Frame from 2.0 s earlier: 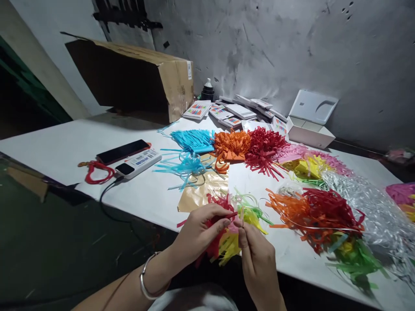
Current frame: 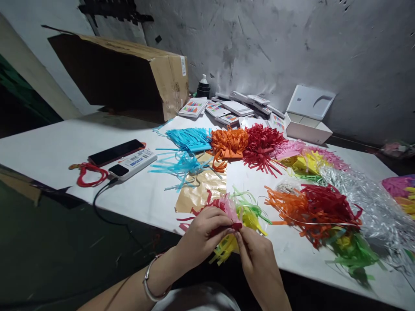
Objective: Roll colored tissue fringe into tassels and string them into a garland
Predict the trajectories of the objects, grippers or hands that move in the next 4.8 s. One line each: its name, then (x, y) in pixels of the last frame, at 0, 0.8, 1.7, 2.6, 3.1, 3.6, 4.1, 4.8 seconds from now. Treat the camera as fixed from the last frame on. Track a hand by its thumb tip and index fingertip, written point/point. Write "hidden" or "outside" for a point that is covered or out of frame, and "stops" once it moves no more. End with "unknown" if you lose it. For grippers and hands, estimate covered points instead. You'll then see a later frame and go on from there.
red tissue tassel: (211, 216) (203, 212) (246, 203) (251, 205) (254, 206) (260, 207) stops
blue tissue tassel: (182, 165) (182, 165) (167, 164) (207, 220) (205, 230) (231, 238) (230, 231) (208, 217)
multicolored tassel garland on white string: (235, 223) (230, 225) (259, 204) (266, 212) (272, 218) stops
left hand: (231, 228)/(236, 227) (237, 219)/(236, 226) (211, 162)/(210, 158) (216, 194)/(221, 192) (237, 221)/(242, 224) (239, 214)/(237, 212) (240, 224)/(240, 225) (239, 230)/(244, 236)
right hand: (238, 233)/(230, 242) (235, 229)/(229, 230) (236, 198)/(232, 201) unknown

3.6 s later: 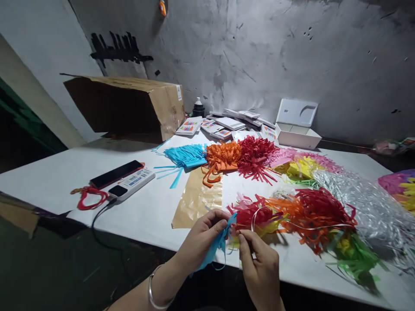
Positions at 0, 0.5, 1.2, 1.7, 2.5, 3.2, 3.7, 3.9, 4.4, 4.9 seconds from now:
red tissue tassel: (250, 213) (249, 214) (251, 214) (239, 231) (238, 223) (232, 226) hidden hidden hidden hidden
blue tissue tassel: (217, 242) (217, 237) (196, 225) (213, 208) (252, 206) (231, 205) (212, 201) (210, 204) (199, 204) (204, 204)
orange tissue tassel: (289, 212) (289, 212) (289, 212) (289, 212) (290, 190) (244, 201) (208, 223) (205, 231) (200, 240) (194, 228)
multicolored tassel garland on white string: (266, 220) (265, 221) (265, 222) (252, 228) (251, 224) (245, 231) (237, 224) (235, 226) (229, 225) (229, 223)
left hand: (230, 222)/(229, 221) (233, 233)/(233, 234) (232, 238)/(237, 245) (230, 214)/(231, 222) (287, 177)/(287, 181) (229, 194)/(236, 191) (211, 201)/(215, 209) (205, 206)/(211, 207) (210, 213)/(212, 216) (211, 218)/(216, 213)
right hand: (243, 237)/(235, 236) (243, 236)/(237, 234) (238, 235)/(235, 241) (340, 231)/(330, 244) (331, 254)/(322, 252) (262, 206)/(259, 209) (232, 212)/(225, 208) (223, 216)/(219, 203) (216, 224)/(207, 218) (226, 238)/(222, 234)

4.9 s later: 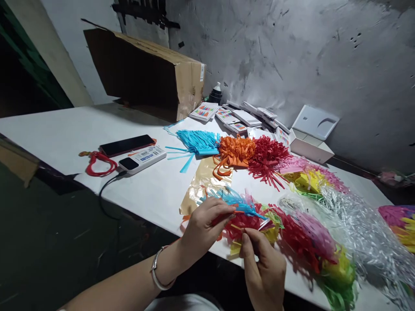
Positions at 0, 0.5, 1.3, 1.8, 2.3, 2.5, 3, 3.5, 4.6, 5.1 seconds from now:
blue tissue tassel: (235, 202) (237, 202) (240, 203) (290, 196) (341, 208) (339, 210) (339, 210) (339, 210) (330, 209) (311, 158)
orange tissue tassel: (217, 223) (203, 217) (227, 224) (280, 211) (307, 198) (311, 201) (311, 201) (311, 201) (297, 207) (284, 148)
multicolored tassel garland on white string: (250, 225) (253, 225) (257, 225) (307, 226) (335, 236) (338, 238) (326, 227) (324, 234) (343, 247) (305, 186)
left hand: (232, 215)/(237, 212) (233, 220)/(241, 216) (245, 216)/(243, 225) (195, 142)/(194, 144) (194, 134)/(194, 135) (202, 137)/(202, 139) (165, 128)/(167, 130) (194, 140)/(193, 135) (345, 258)/(318, 248) (307, 169)/(308, 172)
right hand: (245, 239)/(241, 234) (246, 237)/(239, 235) (243, 231)/(239, 232) (310, 219)/(305, 217) (304, 209)/(299, 200) (251, 199)/(248, 182) (273, 187)/(266, 196) unknown

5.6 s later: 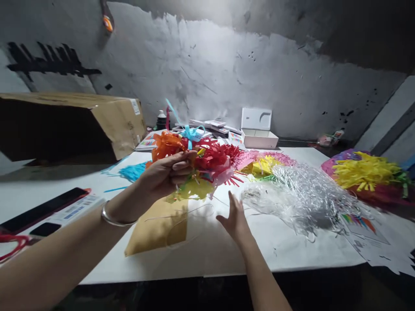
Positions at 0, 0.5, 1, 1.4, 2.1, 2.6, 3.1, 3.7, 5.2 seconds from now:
multicolored tassel garland on white string: (193, 164) (186, 206) (182, 220) (185, 217) (188, 227) (190, 229) (186, 237) stops
left hand: (186, 155)/(192, 155) (181, 197)/(178, 195) (171, 198)/(177, 198) (172, 202)/(178, 198) (215, 218)/(213, 223) (213, 223)/(216, 227) (206, 229)/(200, 234) (209, 212)/(201, 218) (183, 217)/(183, 221)
right hand: (215, 218)/(223, 198) (272, 199)/(267, 208) (267, 211)/(261, 217) (264, 213)/(259, 218) (251, 267)/(241, 281) (277, 272)/(267, 289) (291, 260)/(283, 272) (284, 255)/(276, 267) (220, 219)/(218, 229)

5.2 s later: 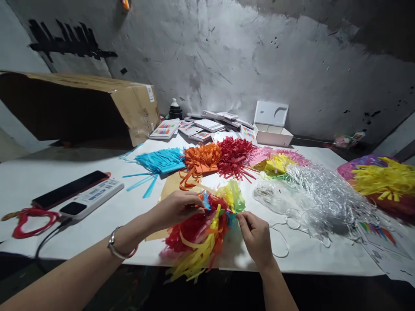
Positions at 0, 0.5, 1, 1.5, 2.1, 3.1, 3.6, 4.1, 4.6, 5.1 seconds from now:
multicolored tassel garland on white string: (204, 229) (202, 234) (214, 242) (218, 235) (216, 215) (210, 224) (205, 229) (199, 235) (201, 242) (196, 259)
left hand: (204, 209)/(203, 213) (208, 210)/(206, 211) (219, 231)/(222, 229) (214, 220)/(211, 220) (210, 205)/(210, 210) (204, 248)/(215, 242) (216, 260)/(219, 262) (208, 258)/(212, 244) (205, 250)/(205, 256) (216, 257)/(220, 255)
right hand: (240, 215)/(236, 224) (231, 227)/(237, 245) (234, 224)/(238, 243) (240, 222)/(239, 240) (236, 207)/(237, 225) (220, 244)/(218, 263) (216, 262)/(219, 285) (238, 249)/(238, 264) (242, 250)/(241, 272) (244, 252)/(246, 279)

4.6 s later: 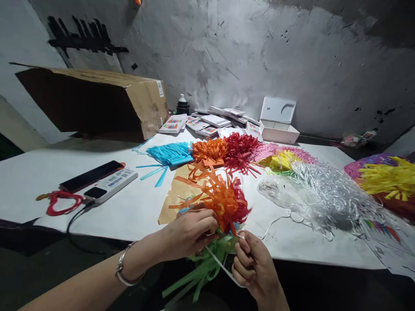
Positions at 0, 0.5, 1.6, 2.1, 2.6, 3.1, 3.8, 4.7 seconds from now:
multicolored tassel garland on white string: (211, 225) (207, 238) (177, 214) (178, 208) (191, 218) (197, 227) (214, 234) (222, 246)
left hand: (215, 231)/(215, 236) (225, 238)/(228, 237) (191, 183)/(190, 187) (201, 182)/(200, 188) (219, 202)/(216, 202) (222, 206)/(226, 181) (222, 235)/(229, 186) (225, 245)/(237, 214)
right hand: (249, 233)/(247, 252) (251, 234)/(252, 257) (322, 220)/(321, 229) (279, 187)/(278, 183) (227, 195)/(223, 203) (208, 215)/(214, 217) (220, 213)/(221, 219) (224, 215)/(225, 211)

